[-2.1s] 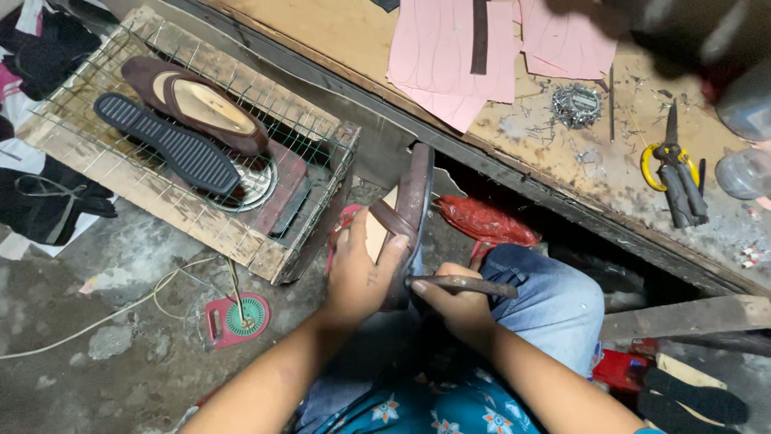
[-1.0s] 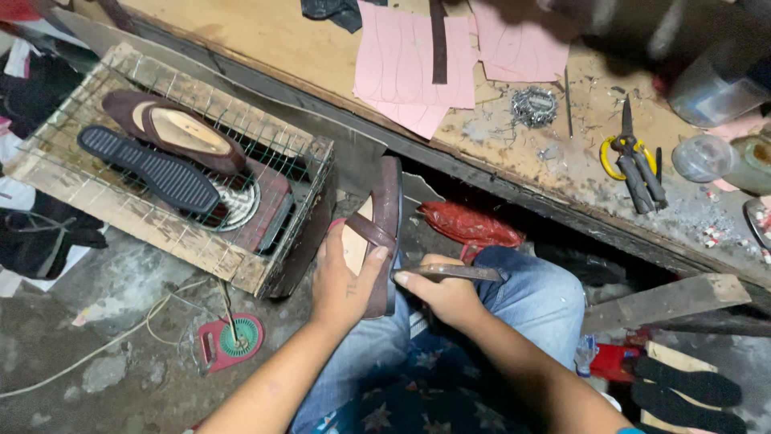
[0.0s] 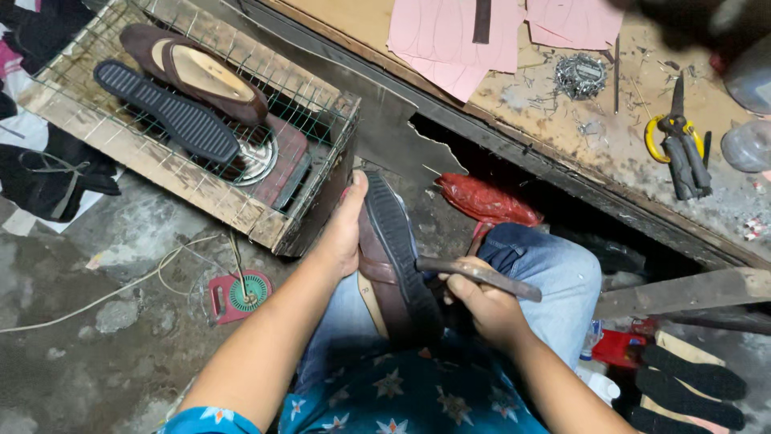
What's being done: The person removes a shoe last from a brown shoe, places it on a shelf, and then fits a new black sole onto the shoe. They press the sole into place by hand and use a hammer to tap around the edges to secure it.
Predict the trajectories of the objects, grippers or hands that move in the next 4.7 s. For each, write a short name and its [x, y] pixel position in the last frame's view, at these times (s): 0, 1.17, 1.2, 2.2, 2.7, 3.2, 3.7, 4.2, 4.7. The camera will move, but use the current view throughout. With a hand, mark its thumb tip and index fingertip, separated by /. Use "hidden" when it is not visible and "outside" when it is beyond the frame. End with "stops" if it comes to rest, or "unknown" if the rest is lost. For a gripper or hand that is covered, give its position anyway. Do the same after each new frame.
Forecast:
brown strapped shoe with black sole: [393, 263] [401, 274] [402, 274] [400, 263] [406, 268] [406, 269] [410, 276] [408, 287] [435, 263]
cobbler's hammer with wooden handle: [475, 276] [478, 270] [479, 267] [470, 250] [474, 200] [481, 244] [463, 185] [489, 285] [532, 257]
left hand: [360, 178]/[392, 197] [384, 186]/[400, 194] [384, 186]/[401, 194] [378, 171]/[396, 204] [387, 175]/[404, 205] [389, 177]/[400, 204] [391, 179]/[403, 204] [391, 190]/[402, 217] [460, 276]/[432, 191]
right hand: [449, 285]/[443, 279] [441, 278]/[449, 282] [443, 272]/[452, 277] [430, 253]/[442, 258] [432, 214]/[443, 217] [438, 250]/[445, 252] [420, 195]/[427, 202] [447, 301]/[447, 298] [506, 258]/[507, 263]

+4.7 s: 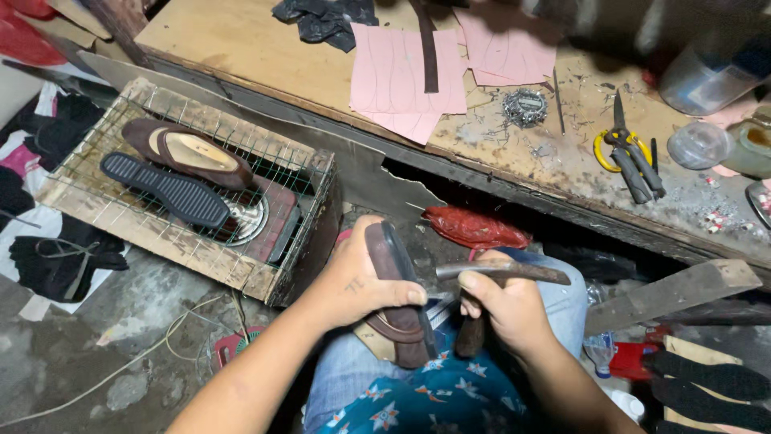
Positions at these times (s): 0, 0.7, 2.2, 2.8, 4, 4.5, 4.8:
brown strapped shoe with black sole: [398, 293] [415, 300] [345, 238] [361, 245] [442, 259] stops
cobbler's hammer with wooden handle: [492, 276] [509, 285] [437, 318] [438, 288] [545, 256] [497, 218] [462, 204]
left hand: [418, 301]/[390, 229] [440, 332]/[410, 263] [362, 244]/[344, 228] [367, 263]/[357, 239] [407, 216]/[397, 217] [407, 210]/[395, 211] [408, 215]/[397, 217]
right hand: [467, 280]/[472, 285] [469, 302]/[478, 299] [394, 322]/[417, 327] [405, 291]/[420, 300] [503, 275]/[513, 275] [467, 247]/[478, 242] [444, 243]/[455, 234]

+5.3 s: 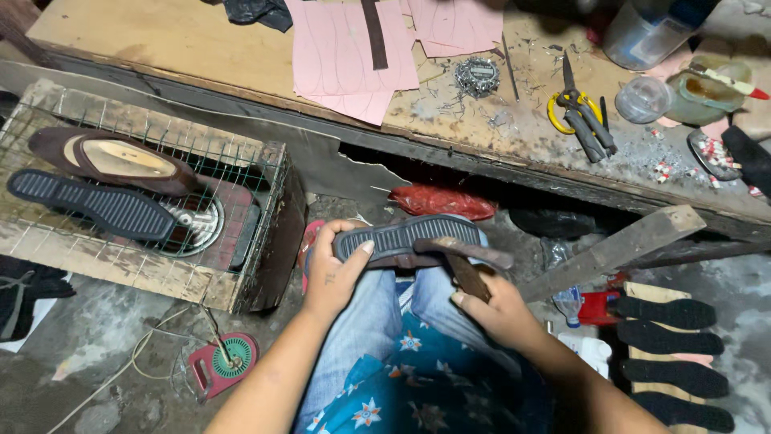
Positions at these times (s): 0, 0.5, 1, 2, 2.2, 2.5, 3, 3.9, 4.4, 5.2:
cobbler's hammer with wooden handle: [463, 263] [430, 265] [494, 244] [726, 281] [466, 249] [485, 255] [760, 303] [529, 264] [470, 278] [555, 290]
left hand: [367, 246]/[353, 229] [369, 244]/[352, 226] [364, 243]/[349, 223] [392, 269]/[387, 232] [387, 268]/[387, 233] [392, 267]/[390, 233] [408, 276]/[421, 219] [406, 275]/[419, 219] [409, 276]/[422, 214] [383, 270]/[365, 232]
right hand: [453, 296]/[455, 284] [448, 306]/[454, 286] [460, 297]/[463, 276] [560, 307]/[561, 278] [470, 291]/[485, 274] [483, 295]/[495, 288] [636, 312]/[646, 283] [518, 322]/[520, 322] [478, 316]/[494, 308] [487, 298]/[474, 299]

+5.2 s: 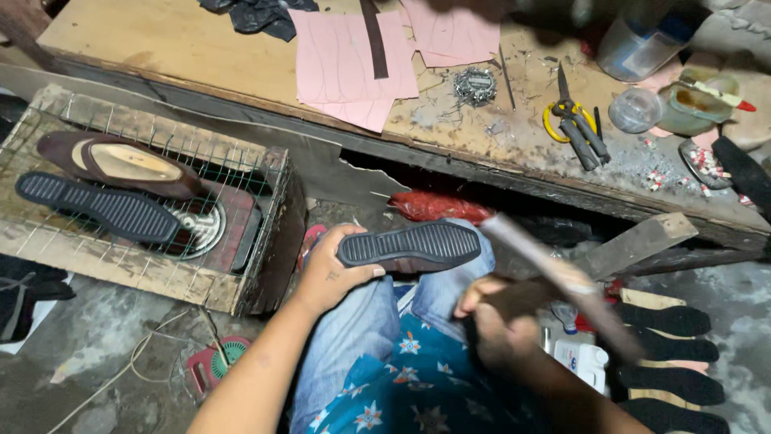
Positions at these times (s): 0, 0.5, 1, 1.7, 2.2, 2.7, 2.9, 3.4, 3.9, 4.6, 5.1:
brown strapped shoe with black sole: [407, 248] [410, 248] [345, 304] [355, 293] [353, 291] [351, 287] [351, 285] [351, 283] [341, 265] [350, 238] [362, 259]
cobbler's hammer with wooden handle: [545, 293] [405, 257] [465, 269] [389, 226] [408, 252] [406, 231] [405, 245] [395, 214] [420, 218] [433, 280] [445, 294]
left hand: [381, 274]/[363, 237] [380, 275]/[365, 234] [341, 254]/[341, 229] [354, 240]/[352, 234] [347, 234]/[351, 230] [347, 235]/[357, 222] [349, 229]/[357, 223] [344, 226]/[355, 223] [351, 247]/[336, 203] [365, 264]/[353, 208] [376, 283]/[370, 227]
right hand: [480, 301]/[468, 302] [424, 306]/[433, 300] [436, 285]/[433, 263] [374, 266]/[381, 252] [378, 262]/[370, 251] [376, 246]/[381, 240] [383, 248]/[395, 244] [369, 236]/[373, 228] [377, 239]/[373, 226] [400, 265]/[395, 242] [413, 286]/[406, 261]

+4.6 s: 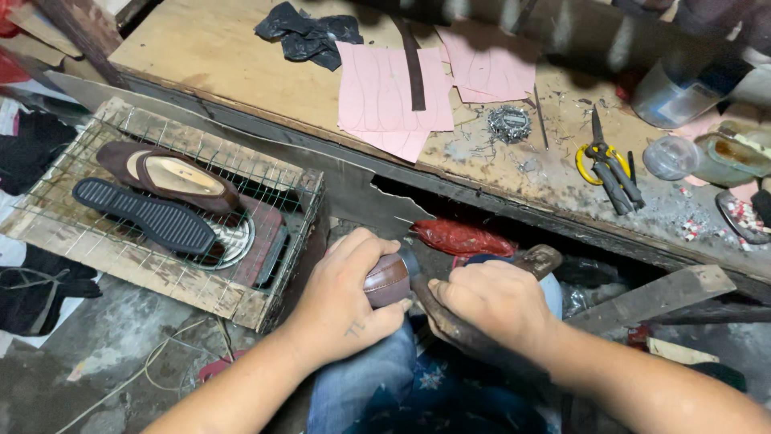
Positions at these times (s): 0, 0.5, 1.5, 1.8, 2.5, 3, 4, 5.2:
brown strapped shoe with black sole: [388, 280] [399, 303] [386, 306] [384, 325] [366, 288] [370, 270] [379, 271] [377, 265]
cobbler's hammer with wooden handle: [470, 332] [483, 348] [500, 327] [497, 354] [469, 351] [454, 338] [458, 286] [449, 264]
left hand: [401, 307]/[394, 250] [411, 327]/[410, 272] [411, 349]/[423, 304] [377, 317]/[339, 263] [354, 299]/[372, 278] [357, 288]/[376, 272] [363, 292]/[384, 277] [366, 286]/[381, 267]
right hand: [436, 311]/[434, 289] [449, 335]/[444, 309] [454, 338]/[470, 326] [446, 356]/[470, 345] [423, 356]/[428, 343] [419, 344]/[431, 338] [420, 309]/[436, 305] [410, 287]/[423, 282]

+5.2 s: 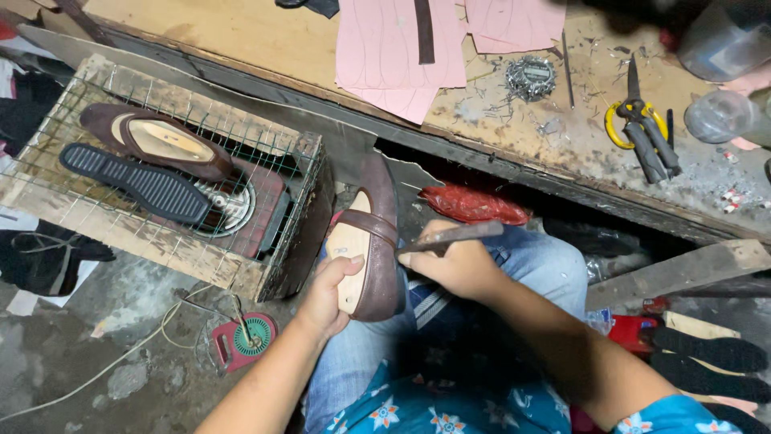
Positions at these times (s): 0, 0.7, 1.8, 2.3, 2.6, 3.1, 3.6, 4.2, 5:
brown strapped shoe with black sole: [370, 239] [371, 269] [369, 259] [376, 247] [350, 281] [356, 279] [358, 274] [390, 296] [394, 301]
cobbler's hammer with wooden handle: [448, 239] [445, 333] [454, 297] [440, 310] [441, 309] [438, 287] [417, 250] [454, 314] [410, 209]
left hand: [357, 261]/[376, 241] [375, 234]/[382, 227] [381, 223]/[371, 216] [393, 219]/[368, 200] [343, 216]/[352, 210] [355, 207]/[353, 216] [357, 204]/[350, 209] [362, 225]/[376, 225] [345, 212]/[373, 211]
right hand: [405, 262]/[420, 257] [414, 331]/[434, 323] [413, 311]/[431, 311] [396, 315]/[418, 312] [416, 330]/[421, 318] [402, 304]/[416, 292] [388, 267]/[397, 266] [409, 327]/[427, 317] [371, 238]/[387, 226]

